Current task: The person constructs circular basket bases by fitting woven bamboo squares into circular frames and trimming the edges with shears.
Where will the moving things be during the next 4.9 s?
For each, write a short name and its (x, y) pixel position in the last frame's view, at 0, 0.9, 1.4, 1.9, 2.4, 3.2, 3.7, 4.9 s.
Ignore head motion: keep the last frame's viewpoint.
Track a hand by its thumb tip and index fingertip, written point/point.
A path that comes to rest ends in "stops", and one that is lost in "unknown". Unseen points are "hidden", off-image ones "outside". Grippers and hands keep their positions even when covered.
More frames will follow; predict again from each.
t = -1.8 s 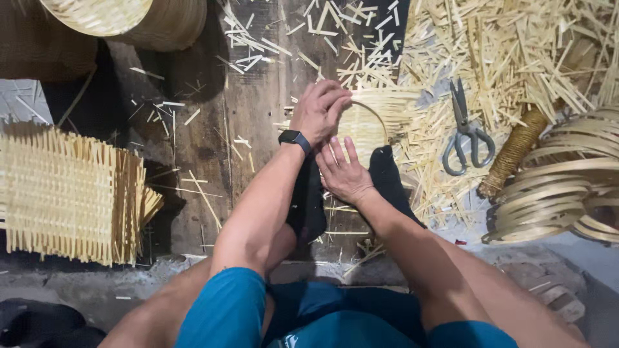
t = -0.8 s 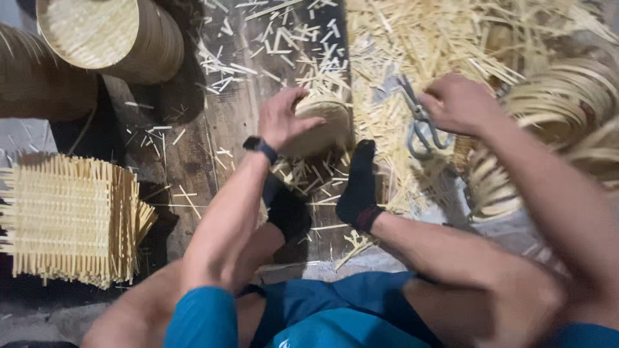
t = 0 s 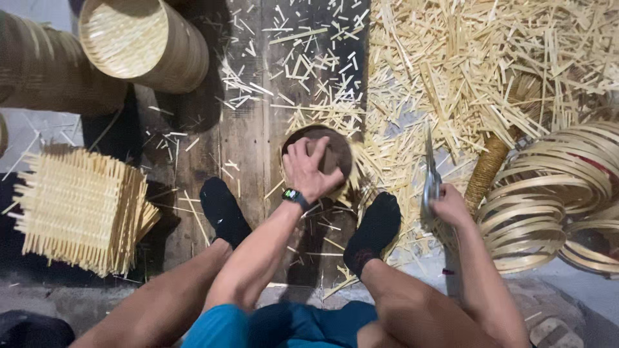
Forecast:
grey metal shears: (431, 176) (371, 158) (365, 160) (376, 168) (381, 167) (381, 161) (387, 170) (375, 162)
dark round wooden mold: (321, 159) (321, 168) (325, 176) (336, 176) (338, 175) (330, 174) stops
round woven bamboo basket base: (354, 164) (351, 181) (352, 187) (355, 194) (360, 187) (360, 178) stops
left hand: (339, 169)/(323, 135) (337, 183)/(321, 144) (329, 198)/(332, 155) (343, 196)/(341, 154) (333, 203)/(351, 166) (338, 201)/(336, 156) (337, 200)/(337, 158) (345, 198)/(329, 153)
right hand: (425, 198)/(434, 189) (379, 167)/(394, 158) (378, 176)/(391, 167) (391, 180)/(400, 168) (395, 181)/(401, 170) (401, 173)/(407, 163) (392, 184)/(409, 170) (394, 170)/(401, 164)

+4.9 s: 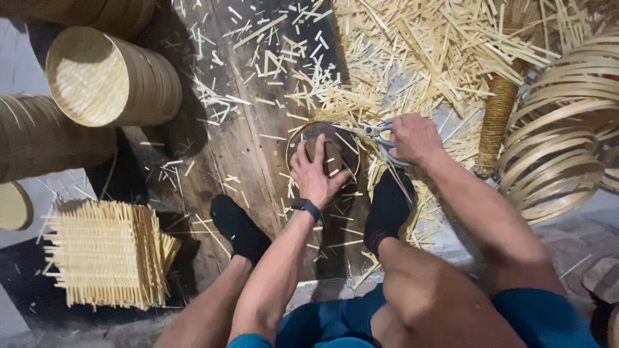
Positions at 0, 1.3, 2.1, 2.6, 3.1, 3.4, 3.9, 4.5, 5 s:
grey metal shears: (372, 133) (401, 104) (426, 117) stops
dark round wooden mold: (326, 155) (320, 155) (334, 165) (333, 168) (332, 168) (326, 156) (351, 169) (367, 157) (391, 155)
round woven bamboo basket base: (357, 155) (344, 144) (364, 172) (363, 176) (364, 178) (359, 158) (336, 153) (324, 151) (295, 142)
left hand: (347, 177)/(321, 135) (333, 187)/(337, 149) (328, 125)/(325, 123) (322, 128)/(315, 123) (302, 161)/(300, 162) (312, 180)/(313, 171) (323, 183)/(321, 164) (291, 146)/(294, 143) (282, 177)/(283, 164)
right hand: (393, 137)/(401, 129) (401, 123)/(416, 118) (372, 151)/(374, 148) (360, 159)/(366, 157) (365, 163)/(368, 167) (355, 170)/(360, 177) (365, 167)/(362, 160) (385, 170)/(379, 143) (410, 166)/(396, 148)

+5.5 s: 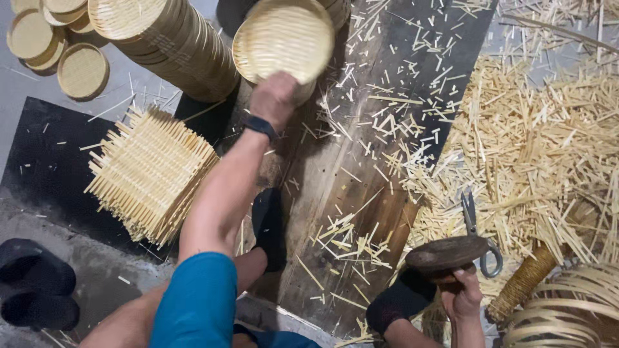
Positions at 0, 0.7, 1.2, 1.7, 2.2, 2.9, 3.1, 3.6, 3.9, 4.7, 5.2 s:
dark round wooden mold: (446, 254) (440, 252) (395, 205) (388, 209) hidden hidden hidden hidden hidden hidden hidden
round woven bamboo basket base: (287, 41) (265, 47) (279, 58) stops
woven bamboo square: hidden hidden (145, 160) (219, 139) (395, 209) (383, 207) (378, 206) (375, 207) (375, 208) (383, 200) (386, 201)
left hand: (288, 93)/(295, 90) (267, 96)/(276, 88) (172, 197)/(155, 175) (214, 177)/(208, 170) (364, 241)/(373, 228) (340, 198)/(337, 192) (338, 198)/(335, 192) (343, 202)/(332, 178) (363, 235)/(383, 217) (363, 232)/(386, 212) (364, 233)/(387, 212)
right hand: (459, 272)/(452, 250) (455, 269)/(447, 246) (411, 217)/(405, 212) (406, 235)/(402, 241) (416, 232)/(420, 223) (404, 229)/(409, 221) (402, 228)/(407, 221) (402, 229)/(407, 224) (392, 223)/(398, 220) outside outside

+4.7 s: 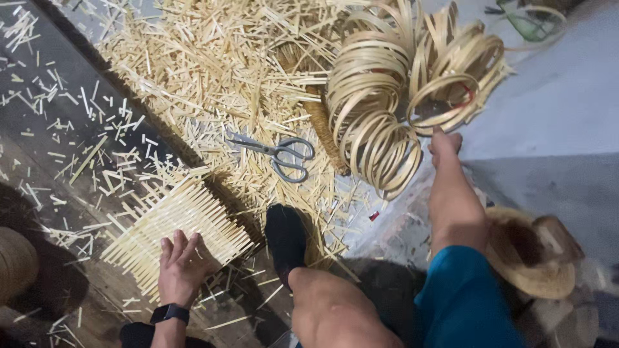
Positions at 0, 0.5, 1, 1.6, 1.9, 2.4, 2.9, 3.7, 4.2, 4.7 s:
woven bamboo square: (177, 235) (177, 234) (147, 270) stops
thin bamboo hoop: (443, 102) (438, 45) (169, 221) (215, 338) (214, 324) (168, 284) (152, 267) (189, 233) stops
left hand: (208, 263)/(196, 234) (209, 262)/(196, 233) (188, 245)/(194, 222) (97, 280)/(157, 301) (94, 284)/(150, 298) (83, 279)/(106, 277) (67, 283)/(99, 277) (159, 259)/(155, 258) (162, 256)/(158, 258) (167, 255)/(161, 257)
right hand: (435, 126)/(443, 133) (438, 89)/(438, 87) (194, 275)/(187, 258) (140, 330)/(132, 325) (137, 305)/(136, 303) (153, 216)/(167, 233) (161, 204)/(178, 226) (210, 206)/(204, 197) stops

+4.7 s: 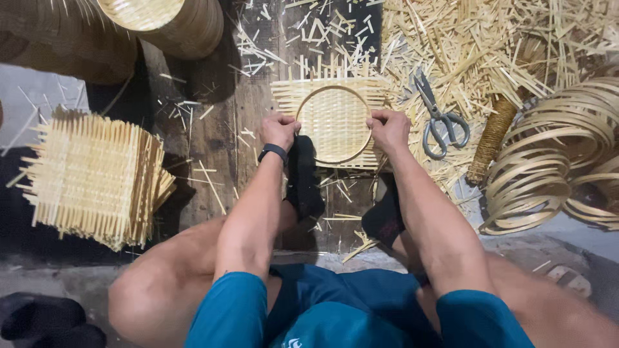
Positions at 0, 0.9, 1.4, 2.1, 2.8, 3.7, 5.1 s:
grey metal shears: (436, 115) (436, 115) (436, 115) (436, 115) (436, 115) (418, 115) (383, 121)
dark round wooden mold: hidden hidden hidden hidden hidden (316, 111) (336, 127)
woven bamboo square: (333, 122) (335, 97) (331, 88) (327, 88) (330, 112) (345, 64) (335, 77)
thin bamboo hoop: (334, 125) (340, 118) (337, 109) (335, 109) (334, 126) hidden hidden
left hand: (297, 125)/(292, 122) (332, 88)/(332, 82) (330, 87)/(331, 82) (332, 85)/(332, 81) (333, 76)/(328, 76) (338, 118)/(306, 83) (345, 152)/(345, 104)
right hand: (370, 120)/(372, 114) (314, 166)/(315, 130) (311, 158)/(312, 126) (316, 155)/(316, 125) (352, 87)/(354, 97) (417, 144)/(440, 123) (396, 127)/(405, 120)

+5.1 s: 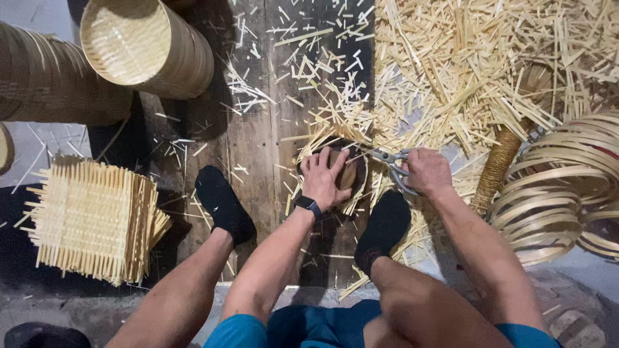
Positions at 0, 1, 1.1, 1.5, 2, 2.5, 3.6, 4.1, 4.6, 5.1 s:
grey metal shears: (389, 159) (378, 155) (375, 154) (382, 162) (381, 159) (388, 157) (389, 166) (389, 171) (445, 147) (446, 147)
dark round wooden mold: (339, 171) (331, 166) (332, 165) (330, 165) (330, 168) (334, 172) (334, 177) (332, 176) (333, 178) (344, 187)
woven bamboo square: (331, 138) (331, 136) (311, 141) (328, 137) (337, 133) (328, 137) (365, 184) (365, 188) (365, 186) (372, 201)
left hand: (348, 194)/(347, 149) (347, 189)/(337, 148) (348, 188)/(342, 148) (335, 194)/(350, 157) (327, 199)/(352, 166) (336, 198)/(346, 156) (342, 199)/(357, 164) (326, 200)/(357, 178) (327, 141)/(319, 142) (355, 150)/(348, 149)
right hand: (403, 166)/(413, 157) (385, 167)/(405, 158) (383, 164)/(399, 153) (393, 158)/(401, 154) (394, 161)/(399, 162) (399, 162)/(410, 155) (396, 170)/(407, 167) (395, 168)/(401, 158) (420, 180)/(422, 175) (367, 177)/(374, 175)

